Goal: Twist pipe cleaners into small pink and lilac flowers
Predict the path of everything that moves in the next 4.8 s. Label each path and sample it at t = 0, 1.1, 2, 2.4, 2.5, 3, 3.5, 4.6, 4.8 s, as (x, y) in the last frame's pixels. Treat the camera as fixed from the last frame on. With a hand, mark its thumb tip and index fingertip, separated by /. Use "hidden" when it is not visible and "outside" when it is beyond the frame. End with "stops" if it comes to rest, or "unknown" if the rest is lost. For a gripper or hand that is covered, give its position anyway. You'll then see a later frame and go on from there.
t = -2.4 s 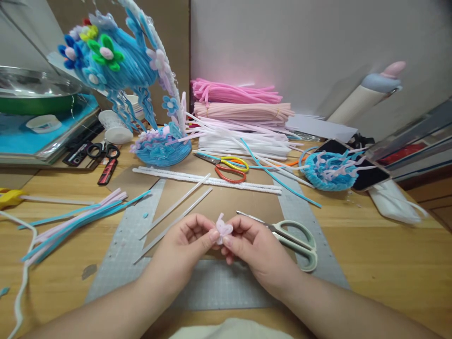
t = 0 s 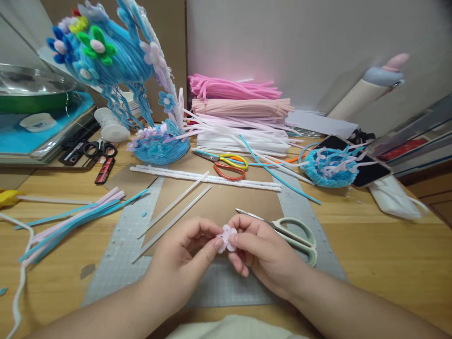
pale pink pipe cleaner flower: (227, 238) (224, 247) (225, 236) (226, 235) (225, 237) (226, 240) (226, 242) (231, 245) (227, 238)
left hand: (224, 242)/(225, 240) (218, 251)/(222, 254) (221, 240)/(224, 237) (217, 243)/(225, 238) (217, 243)/(223, 235) (219, 247)/(226, 249) (220, 247)/(226, 246) (224, 247)/(229, 244) (221, 245)/(224, 243)
right hand: (225, 235)/(230, 238) (224, 237)/(229, 244) (225, 233)/(225, 229) (226, 231)/(227, 234) (225, 232)/(226, 234) (225, 234)/(226, 236) (226, 240)/(229, 239) (229, 236)/(233, 234) (226, 234)/(228, 235)

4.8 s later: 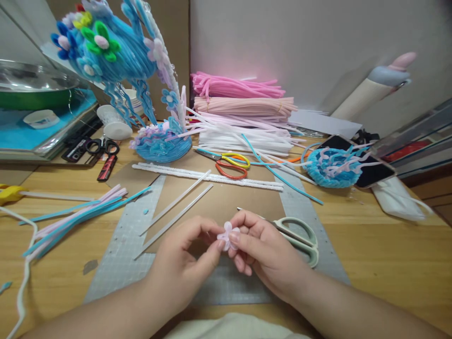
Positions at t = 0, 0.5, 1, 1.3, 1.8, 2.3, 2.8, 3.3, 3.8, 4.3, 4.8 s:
pale pink pipe cleaner flower: (229, 236) (231, 243) (228, 245) (227, 248) (230, 229) (227, 234) (229, 238) (227, 246) (228, 237) (228, 245) (226, 235)
left hand: (223, 243)/(226, 241) (226, 245)/(229, 242) (221, 249)/(224, 247) (222, 251)/(222, 254) (225, 246)/(228, 250) (227, 238)/(228, 238) (227, 238)/(229, 242) (221, 248)/(226, 253) (224, 244)/(228, 242) (220, 248)/(225, 251) (227, 238)/(221, 244)
right hand: (228, 232)/(230, 233) (231, 239)/(235, 239) (227, 240)/(231, 241) (224, 244)/(230, 245) (230, 229)/(231, 221) (227, 232)/(231, 229) (228, 235)/(230, 241) (226, 241)/(230, 248) (227, 236)/(229, 237) (224, 239)/(228, 242) (220, 235)/(230, 242)

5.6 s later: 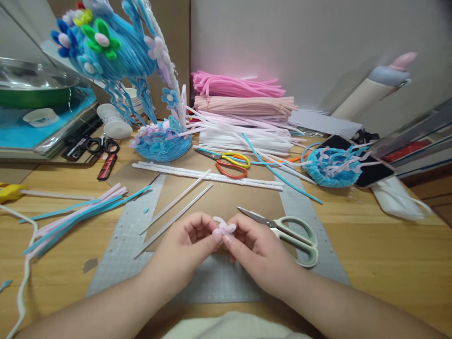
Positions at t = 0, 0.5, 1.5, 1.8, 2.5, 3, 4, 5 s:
pale pink pipe cleaner flower: (224, 231) (228, 246) (231, 253) (231, 249) (229, 235) (228, 237) stops
left hand: (233, 233)/(221, 237) (227, 233)/(224, 250) (226, 249)/(220, 264) (226, 243)/(220, 260) (227, 237)/(226, 250) (225, 239)/(220, 256) (224, 239)/(219, 256) (224, 240)/(218, 252)
right hand: (223, 235)/(226, 242) (226, 244)/(227, 255) (226, 254)/(228, 262) (226, 248)/(227, 249) (219, 242)/(229, 230) (224, 244)/(232, 240) (225, 243)/(229, 244) (221, 242)/(227, 245)

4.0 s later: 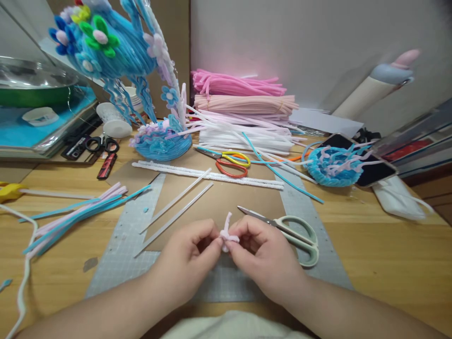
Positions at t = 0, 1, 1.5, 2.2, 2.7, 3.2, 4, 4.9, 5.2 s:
pale pink pipe cleaner flower: (227, 237) (227, 238) (224, 233) (225, 234) (220, 230) (225, 233) (228, 240) (221, 233) (222, 240)
left hand: (223, 239)/(218, 255) (224, 239)/(218, 252) (227, 233)/(224, 239) (226, 236)/(222, 246) (227, 228)/(218, 229) (225, 228)/(221, 237) (232, 238)/(227, 249) (224, 226)/(218, 235) (229, 233)/(223, 237)
right hand: (225, 242)/(229, 244) (221, 241)/(227, 245) (223, 234)/(226, 231) (223, 238)/(226, 239) (237, 218)/(232, 219) (229, 231)/(223, 231) (225, 235)/(230, 242) (225, 234)/(227, 235) (225, 239)/(225, 243)

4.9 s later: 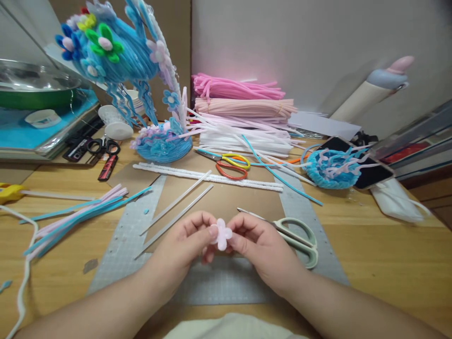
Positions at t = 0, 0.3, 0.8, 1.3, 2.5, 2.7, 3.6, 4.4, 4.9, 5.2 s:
pale pink pipe cleaner flower: (222, 234) (223, 241) (224, 248) (227, 269) (227, 270) (225, 259) stops
left hand: (224, 227)/(218, 237) (229, 234)/(224, 239) (228, 238)/(227, 244) (233, 263)/(228, 264) (232, 265)/(228, 264) (230, 258)/(224, 257) (233, 258)/(228, 260) stops
right hand: (225, 235)/(227, 237) (225, 240)/(225, 244) (236, 247)/(232, 250) (241, 267)/(234, 263) (231, 257)/(233, 268) (237, 256)/(233, 260) (232, 256)/(233, 261) (236, 260)/(234, 266) stops

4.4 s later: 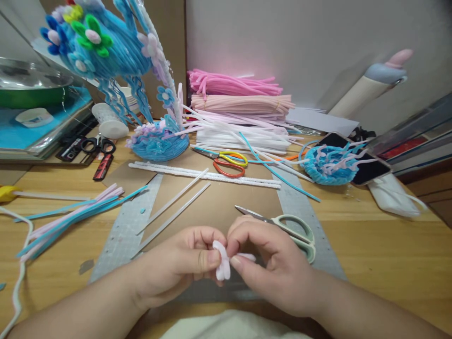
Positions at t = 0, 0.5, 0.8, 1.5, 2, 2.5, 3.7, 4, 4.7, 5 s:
pale pink pipe cleaner flower: (222, 261) (221, 258) (222, 259) (223, 251) (219, 233) (221, 238) (223, 237) (222, 238) (223, 246) (225, 233)
left hand: (229, 257)/(228, 260) (229, 256)/(228, 258) (230, 257)/(228, 259) (225, 247)/(225, 252) (223, 230)/(213, 232) (219, 241)/(220, 245) (217, 240)/(221, 242) (216, 242)/(223, 241) (230, 247)/(219, 243) (223, 227)/(216, 228)
right hand: (233, 258)/(230, 264) (232, 257)/(229, 266) (232, 258)/(229, 266) (226, 247)/(227, 252) (233, 227)/(232, 216) (227, 242)/(223, 244) (232, 245)/(227, 245) (230, 245)/(225, 245) (230, 241)/(224, 250) (233, 234)/(229, 243)

